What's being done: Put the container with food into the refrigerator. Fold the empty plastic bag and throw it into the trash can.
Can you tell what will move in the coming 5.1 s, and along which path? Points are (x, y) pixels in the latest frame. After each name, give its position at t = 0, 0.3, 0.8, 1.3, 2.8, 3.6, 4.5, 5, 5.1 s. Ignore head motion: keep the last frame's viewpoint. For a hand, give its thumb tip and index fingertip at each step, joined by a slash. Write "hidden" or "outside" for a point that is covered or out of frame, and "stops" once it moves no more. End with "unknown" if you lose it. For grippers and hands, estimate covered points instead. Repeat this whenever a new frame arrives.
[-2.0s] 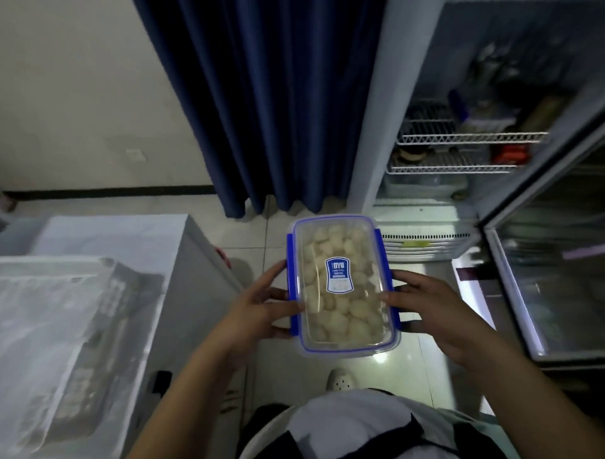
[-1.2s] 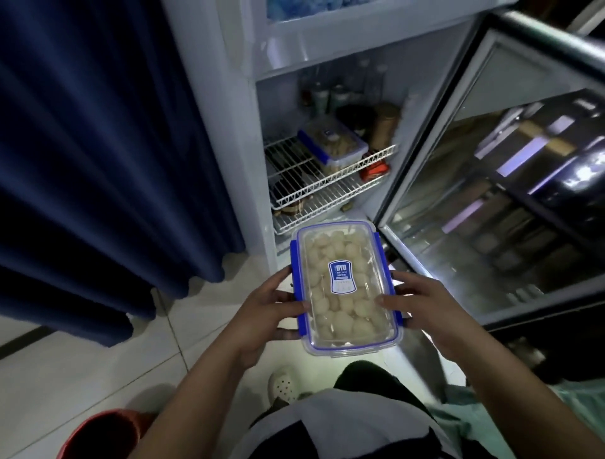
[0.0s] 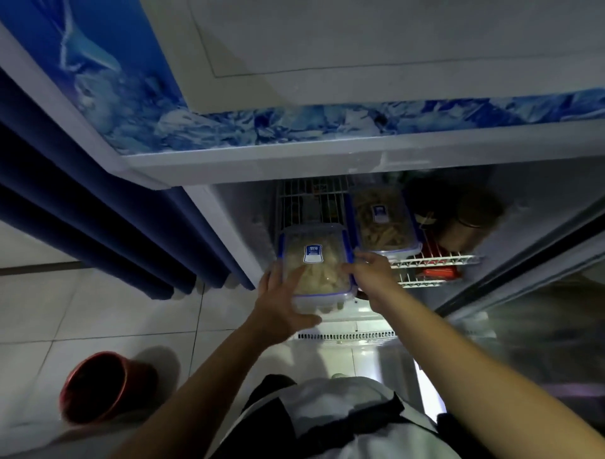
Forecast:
clear food container with blue clips, holding pale round food: (315, 263) (317, 247) (318, 221) (318, 227) (326, 379) hidden hidden hidden hidden
glass refrigerator door: (553, 331) (553, 331) (553, 331) (553, 331) outside outside (131, 443) stops
left hand: (318, 318)/(304, 266) (306, 285)/(320, 252) (307, 276)/(324, 232) (310, 283)/(326, 242) unknown
right hand: (339, 273)/(342, 259) (350, 255)/(355, 245) (369, 283)/(377, 240) (372, 286)/(381, 244) unknown

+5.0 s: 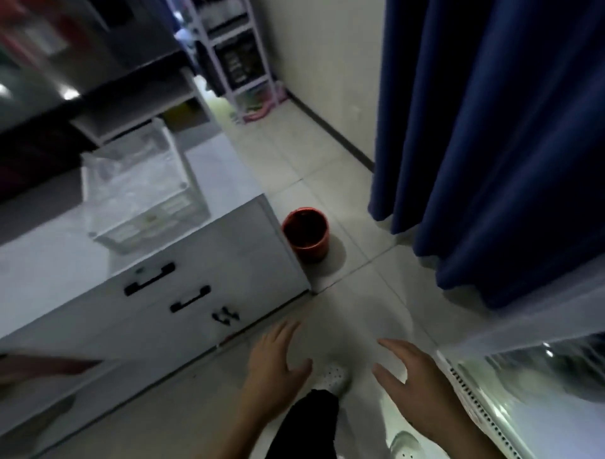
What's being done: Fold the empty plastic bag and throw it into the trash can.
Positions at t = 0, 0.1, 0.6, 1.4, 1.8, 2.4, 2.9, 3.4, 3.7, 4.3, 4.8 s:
clear plastic bag: (128, 175) (128, 175) (128, 175) (128, 175) (113, 155) outside (43, 263) (57, 278) (55, 277) (75, 263) (78, 272)
left hand: (312, 356)/(298, 315) (284, 371)/(269, 330) (189, 294)/(174, 272) (147, 153)/(140, 132) (99, 114)/(101, 118) outside outside (23, 282)/(2, 285) (2, 286)/outside (32, 271)/(5, 277) (8, 281)/(4, 279)
right hand: (373, 366)/(377, 339) (341, 362)/(343, 335) (252, 277)/(253, 257) (187, 178)/(184, 166) (159, 134)/(152, 124) outside (14, 267)/(15, 252) (42, 255)/(37, 240) (39, 252)/(36, 238) (57, 228)/(66, 213) (26, 232)/(24, 213)

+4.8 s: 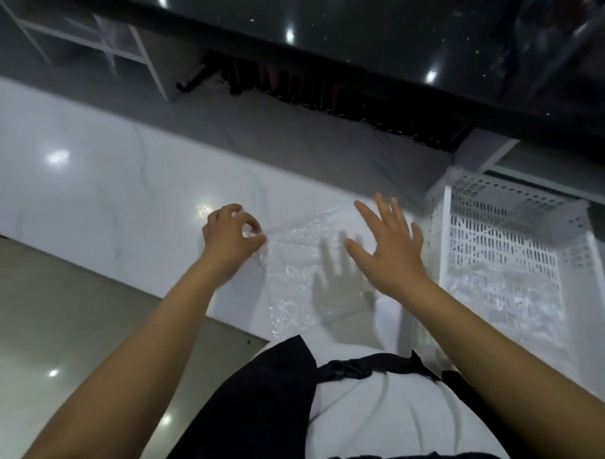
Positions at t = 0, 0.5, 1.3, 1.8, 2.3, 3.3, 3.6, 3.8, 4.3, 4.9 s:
clear plastic bag: (312, 270) (293, 258) (276, 239) (276, 239) (276, 239) hidden hidden hidden hidden (280, 254)
clear plastic bag: (506, 308) (506, 308) (479, 314) (536, 309) (421, 262) (302, 242) (306, 246) (297, 253) (296, 258) (292, 266)
left hand: (263, 237)/(261, 231) (318, 209)/(302, 178) (501, 269)/(501, 268) (552, 300)/(561, 281) (382, 288)/(381, 245) (226, 227)/(236, 210) (250, 203)/(245, 172) (249, 208)/(239, 190) (230, 213)/(232, 197) (276, 255)/(242, 213)
right hand: (347, 236)/(357, 200) (457, 316)/(474, 277) outside outside (440, 182)/(442, 188) (268, 248)/(256, 219) (279, 247)/(276, 219) (284, 244)/(289, 213) (319, 242)/(342, 215) (296, 224)/(306, 194)

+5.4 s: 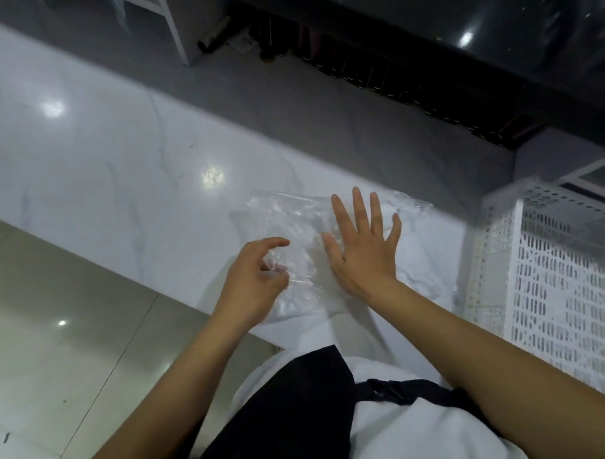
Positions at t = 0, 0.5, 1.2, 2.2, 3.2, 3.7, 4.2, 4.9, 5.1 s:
clear plastic bag: (312, 246) (323, 250) (341, 249) (328, 248) (337, 247) (336, 267) (334, 284) (341, 280) (334, 280)
clear plastic bag: (314, 260) (322, 258) (342, 256) (328, 256) (339, 257) (340, 276) (337, 292) (344, 287) (336, 288)
left hand: (285, 271)/(292, 240) (258, 266)/(266, 235) (319, 237)/(305, 203) (313, 235)/(304, 202) (320, 218)/(319, 200) (324, 252)/(348, 235) (339, 310)/(341, 295) (313, 289)/(301, 252) (312, 290)/(299, 252)
right hand: (328, 231)/(340, 194) (333, 236)/(348, 204) (369, 227)/(380, 196) (328, 251)/(341, 218) (330, 308)/(330, 266) (346, 311)/(343, 273) (342, 281)/(339, 247) (377, 272)/(381, 239) (365, 267)/(364, 237)

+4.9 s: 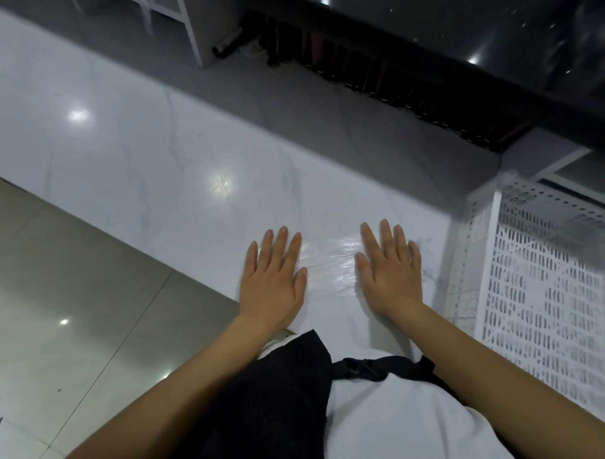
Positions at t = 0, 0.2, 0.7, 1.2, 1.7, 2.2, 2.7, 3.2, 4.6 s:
clear plastic bag: (331, 265) (324, 265) (322, 264) (312, 271) (314, 262) (304, 240) (349, 277) (346, 281) (340, 280)
clear plastic bag: (331, 267) (324, 267) (322, 265) (312, 273) (314, 264) (304, 242) (349, 279) (346, 283) (340, 282)
left hand: (301, 266)/(293, 232) (300, 266)/(290, 232) (301, 267)/(290, 233) (287, 277)/(269, 240) (273, 258)/(270, 228) (281, 199)/(293, 162) (359, 286)/(366, 239) (342, 252)/(350, 224) (325, 257)/(339, 251)
right hand: (363, 254)/(368, 225) (350, 247)/(353, 222) (347, 233)/(357, 207) (329, 272)/(327, 236) (322, 274)/(323, 239) (301, 288)/(294, 251) (379, 276)/(391, 233) (346, 296)/(353, 259) (353, 297)/(361, 259)

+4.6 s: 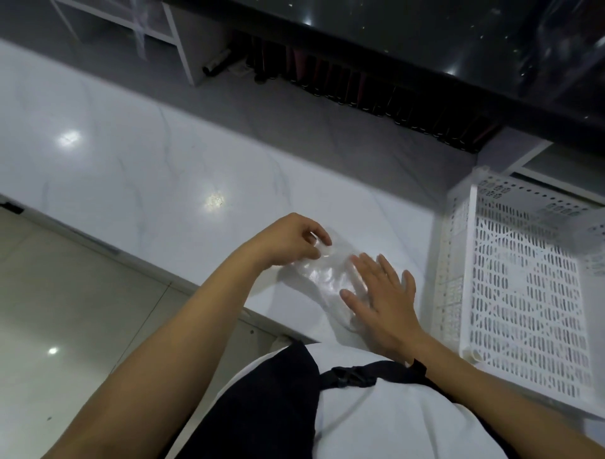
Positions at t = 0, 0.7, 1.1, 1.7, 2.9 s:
clear plastic bag: (333, 274) (358, 299) (428, 338) outside outside
clear plastic bag: (333, 276) (358, 301) (427, 340) outside outside
left hand: (317, 253)/(330, 246) (337, 293)/(357, 270) (396, 320)/(414, 308) outside outside
right hand: (345, 289)/(351, 254) (350, 317)/(365, 334) (453, 351)/(455, 348) outside outside

